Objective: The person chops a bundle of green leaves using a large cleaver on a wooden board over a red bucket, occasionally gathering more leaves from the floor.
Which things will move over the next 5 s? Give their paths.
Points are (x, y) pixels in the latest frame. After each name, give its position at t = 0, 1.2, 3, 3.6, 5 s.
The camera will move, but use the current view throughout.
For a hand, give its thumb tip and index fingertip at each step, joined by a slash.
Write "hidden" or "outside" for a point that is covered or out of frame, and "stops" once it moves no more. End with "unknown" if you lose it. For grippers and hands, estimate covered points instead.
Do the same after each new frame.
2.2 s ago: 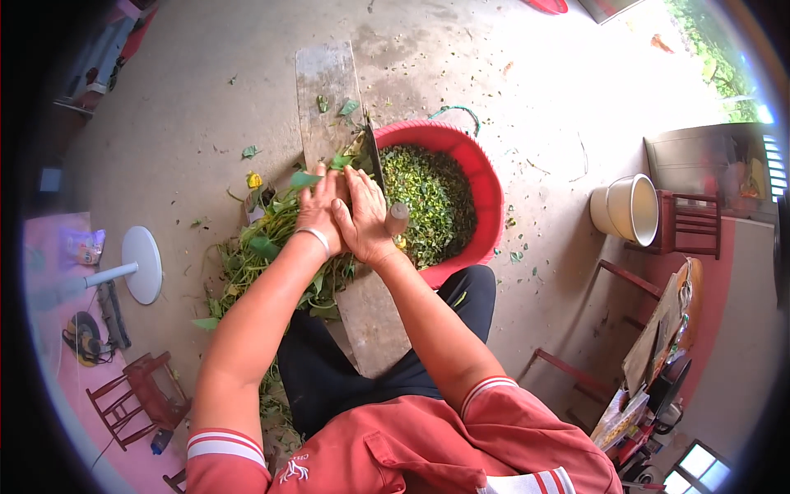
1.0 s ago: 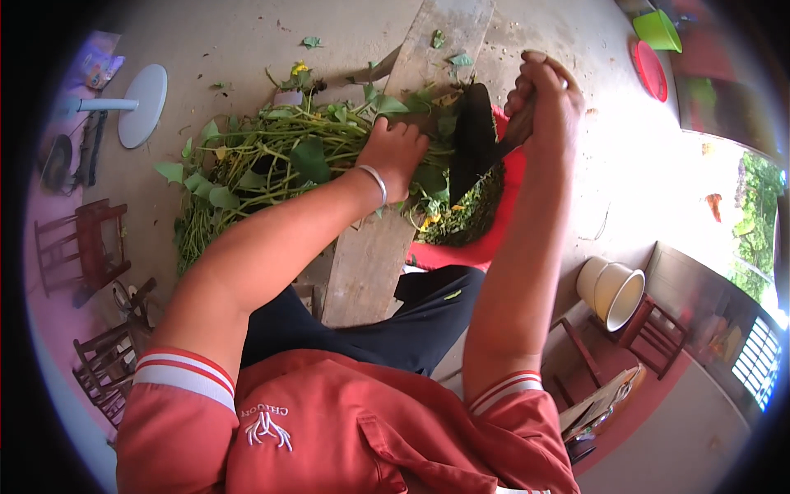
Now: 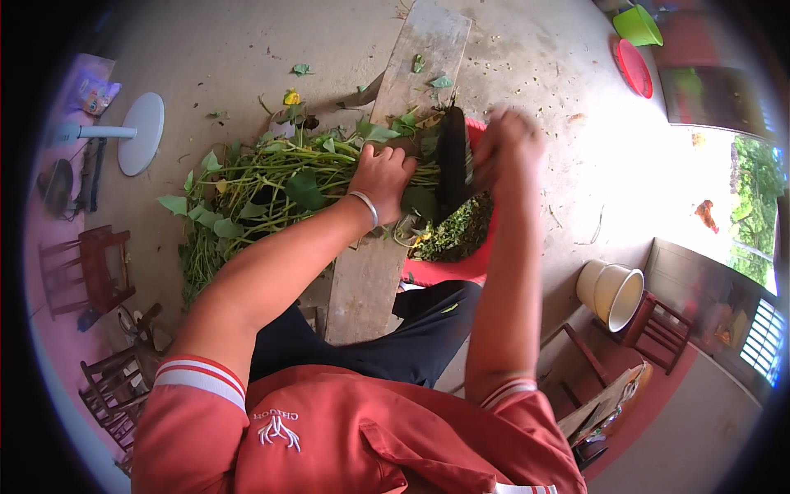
left hand: (393, 199)/(403, 172) (399, 192)/(410, 170) (380, 201)/(390, 160) (382, 198)/(396, 172) (395, 199)/(405, 174)
right hand: (491, 113)/(481, 116) (476, 116)/(470, 124) (440, 181)/(450, 170) (483, 100)/(475, 94) (468, 135)/(460, 147)

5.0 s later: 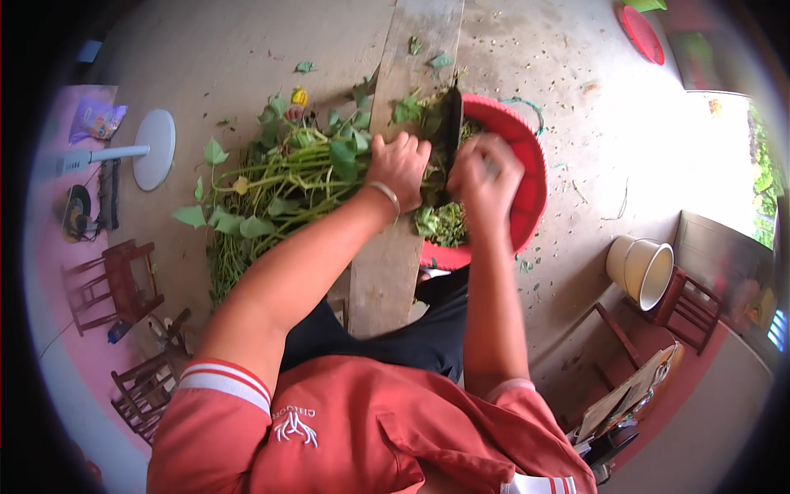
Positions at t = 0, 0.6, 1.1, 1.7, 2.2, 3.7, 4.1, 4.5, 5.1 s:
bundle of leafy green vines: (315, 167) (317, 169) (323, 156) (301, 173) hidden (302, 208) (311, 207) (295, 197) (296, 176)
left hand: (409, 185)/(417, 158) (412, 187)/(421, 158) (397, 168)/(406, 128) (298, 148)/(297, 96) unknown
right hand: (472, 111)/(466, 124) (483, 95)/(479, 103) (383, 235)/(408, 209) (202, 254)/(265, 164) unknown

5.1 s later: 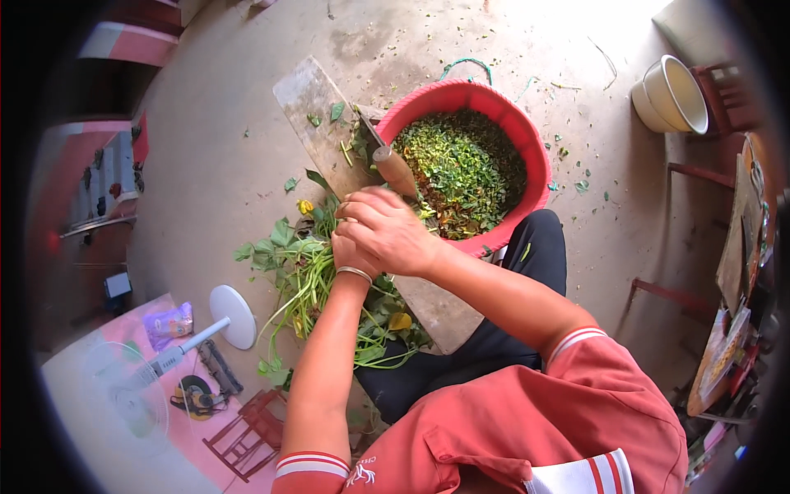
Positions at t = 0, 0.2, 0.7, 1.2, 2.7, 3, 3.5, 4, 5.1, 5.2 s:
large cleaver with wooden handle: (383, 151) (378, 148) (377, 164) (366, 126) (366, 126) (374, 146) (367, 132) (378, 134) (382, 151) (368, 134)
bundle of leafy green vines: (323, 266) (328, 265) (327, 253) (327, 246) (327, 243) (324, 253) (325, 242) (326, 246) stops
left hand: (388, 233)/(368, 202) (394, 247)/(368, 206) (384, 231)/(364, 193) (386, 232)/(367, 195) (382, 225)/(368, 183) (377, 226)/(365, 185) (382, 216)/(366, 175) (388, 232)/(376, 188) (391, 203)/(374, 185) (384, 221)/(373, 188)
right hand: (358, 234)/(347, 227) (374, 166)/(369, 144) (326, 121)/(329, 109) (306, 78)/(311, 72) (306, 75)/(311, 74) (362, 169)/(367, 158) (309, 84)/(316, 77) (321, 82)/(332, 82) (368, 170)/(372, 161) (354, 144)/(364, 143)

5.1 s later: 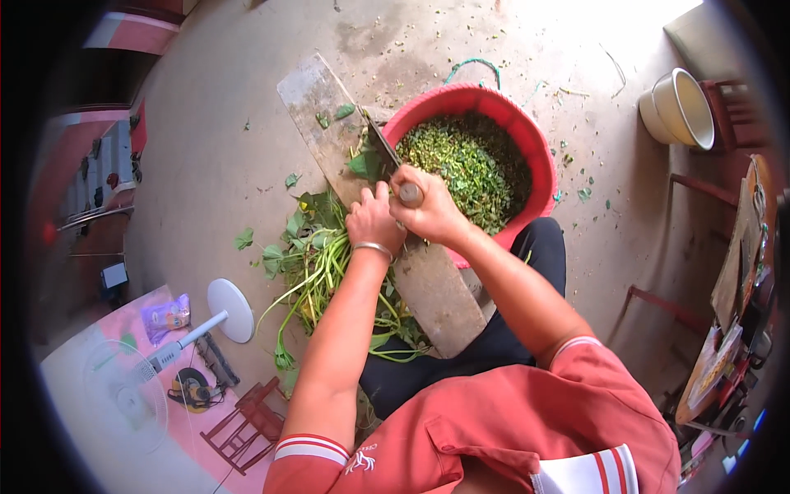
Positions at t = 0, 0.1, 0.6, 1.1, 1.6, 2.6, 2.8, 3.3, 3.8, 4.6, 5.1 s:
large cleaver with wooden handle: (390, 158) (376, 140) (382, 148) (368, 150) (389, 164) (405, 149) (423, 138) (407, 163) (427, 118) (425, 119) (410, 154)
left hand: (397, 209)/(380, 190) (389, 226)/(379, 193) (402, 213)/(386, 191) (401, 216)/(387, 187) (400, 218)/(379, 189) (393, 220)/(385, 198) (398, 224)/(389, 199) (398, 215)/(389, 197) (404, 213)/(396, 190) (407, 210)/(402, 187) (401, 205)/(396, 186)
right hand: (379, 184)/(384, 175) (366, 156)/(376, 155) (369, 178)/(377, 162) (313, 104)/(326, 98) (344, 256)/(335, 215) (410, 167)/(400, 170) (355, 65)/(361, 73) (376, 129)/(383, 140) (358, 51)/(362, 53) (348, 56)/(352, 55) (366, 96)/(368, 105)

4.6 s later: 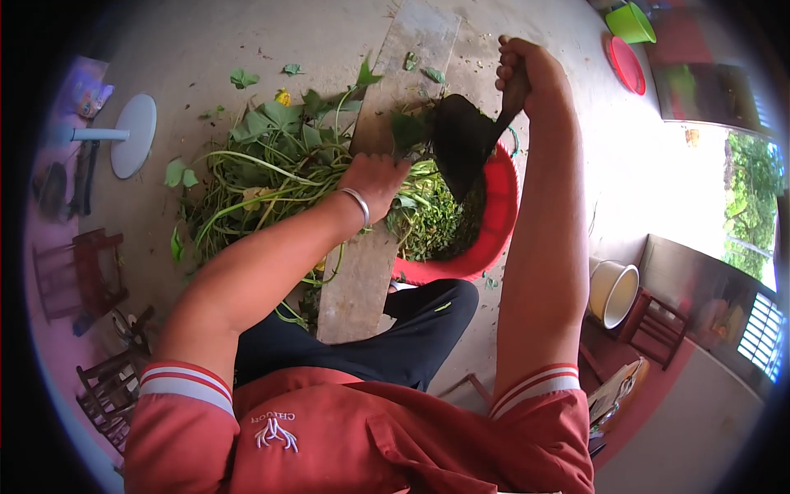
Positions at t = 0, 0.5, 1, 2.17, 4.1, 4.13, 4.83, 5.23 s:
large cleaver with wooden handle: (469, 142) (446, 158) (469, 138) (450, 152) (428, 158) (428, 158) (469, 142) (436, 153)
bundle of leafy green vines: (296, 170) (300, 180) (292, 173) (295, 176) (285, 178) (285, 178) (289, 187) (292, 177)
left hand: (386, 190)/(400, 170) (384, 181)/(394, 164) (381, 194)/(397, 175) (391, 185)/(399, 171) (340, 218)/(352, 166) (341, 215)/(352, 167) (356, 216)/(369, 176) (354, 200)/(367, 166)
right hand: (495, 54)/(494, 54) (487, 97)/(479, 102) (499, 49)/(496, 49) (489, 70)/(487, 71) (369, 168)/(373, 173) (369, 168)/(373, 171) (492, 59)/(493, 61) (446, 152)/(442, 155)

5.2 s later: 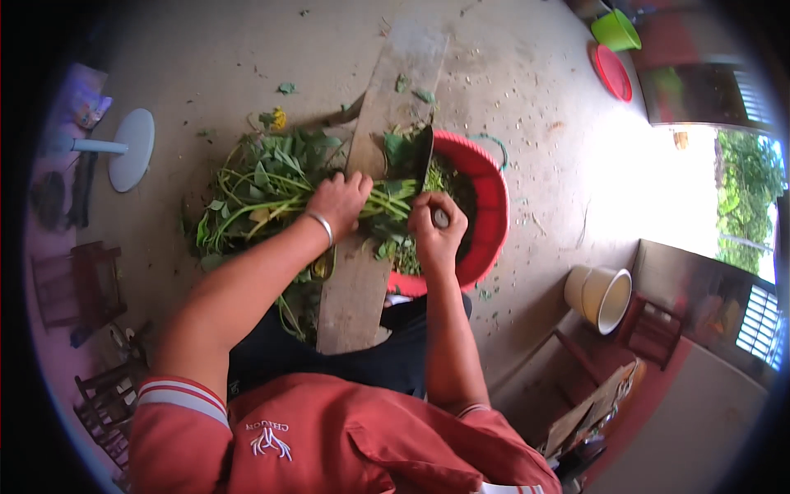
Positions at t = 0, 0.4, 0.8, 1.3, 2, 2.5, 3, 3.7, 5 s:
large cleaver with wooden handle: (426, 170) (450, 156) (429, 176) (457, 150) (436, 177) (435, 175) (450, 158) (417, 169) (401, 164)
left hand: (350, 217)/(361, 183) (356, 222)/(365, 188) (355, 226)/(367, 189) (357, 229)/(370, 199) (354, 220)/(375, 193) (369, 203)/(380, 188) (367, 213)/(379, 192) (367, 205)/(380, 188) (366, 210)/(373, 183)
right hand: (435, 170)/(431, 173) (475, 77)/(475, 82) (453, 146)/(450, 147) (479, 62)/(480, 64) (465, 139)/(459, 144) (465, 117)/(462, 116) (480, 76)/(476, 79) (442, 155)/(435, 163) (354, 239)/(365, 229)

